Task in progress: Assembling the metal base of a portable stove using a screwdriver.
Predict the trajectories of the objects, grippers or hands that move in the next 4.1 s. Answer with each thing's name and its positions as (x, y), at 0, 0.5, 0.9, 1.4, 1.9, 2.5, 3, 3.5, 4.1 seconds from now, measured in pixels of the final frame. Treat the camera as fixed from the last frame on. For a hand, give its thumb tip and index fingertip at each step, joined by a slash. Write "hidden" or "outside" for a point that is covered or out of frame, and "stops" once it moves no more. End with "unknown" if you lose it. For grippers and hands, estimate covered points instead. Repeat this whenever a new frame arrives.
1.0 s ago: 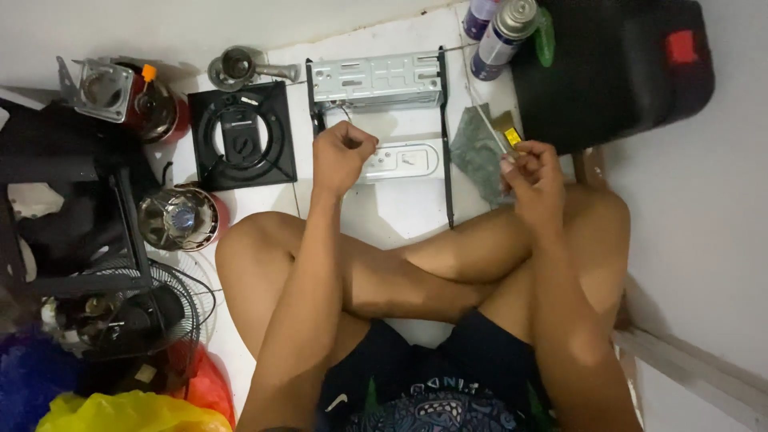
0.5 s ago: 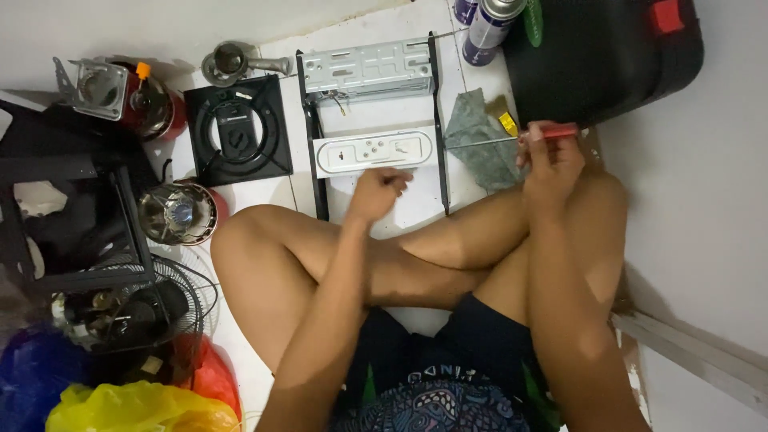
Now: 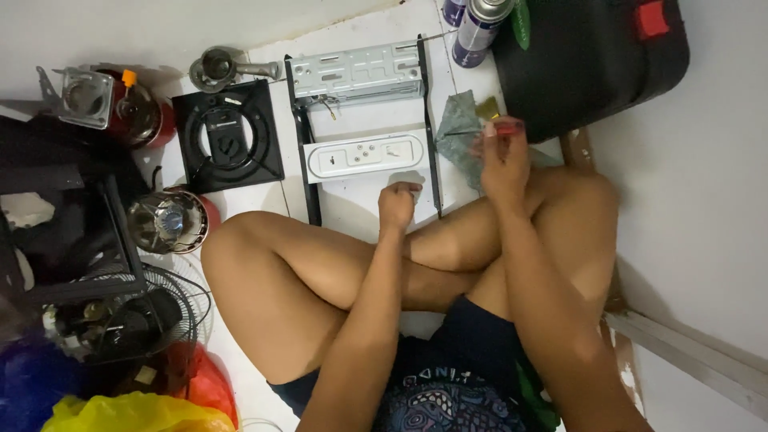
red-handled screwdriver: (493, 131) (474, 131) (493, 137) (479, 136) (477, 139) (475, 140) (476, 139) (474, 116) (462, 113)
small metal screw: hidden hidden (397, 162) (395, 145) (395, 147) (395, 148) (399, 148) (412, 129) hidden
left hand: (402, 187)/(419, 187) (411, 189)/(415, 179) (390, 163)/(396, 155) (390, 150)/(393, 144) (391, 150)/(394, 138) (391, 151)/(394, 140) (395, 152)/(399, 139) (408, 128)/(411, 127) (419, 136)/(424, 135)
right hand: (486, 127)/(487, 126) (467, 125)/(476, 127) (528, 125)/(514, 123) (511, 127)/(500, 123) (507, 130)/(497, 125) (506, 132)/(496, 127) (486, 133)/(490, 127) (473, 108)/(488, 105) (454, 107)/(468, 103)

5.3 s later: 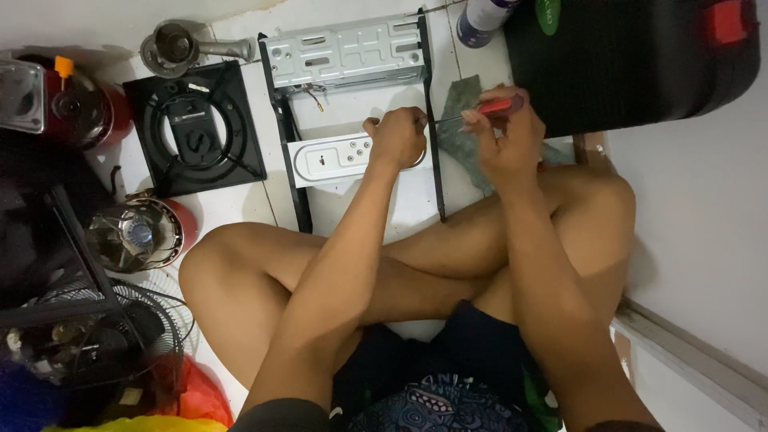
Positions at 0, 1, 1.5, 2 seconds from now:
red-handled screwdriver: (473, 113) (458, 115) (451, 118) (447, 121)
left hand: (418, 127)/(423, 120) (416, 134)/(428, 141) (417, 133)/(432, 136) (424, 128)/(431, 122)
right hand: (467, 105)/(480, 100) (451, 120)/(463, 97) (453, 116)/(466, 94) (437, 108)/(458, 83)

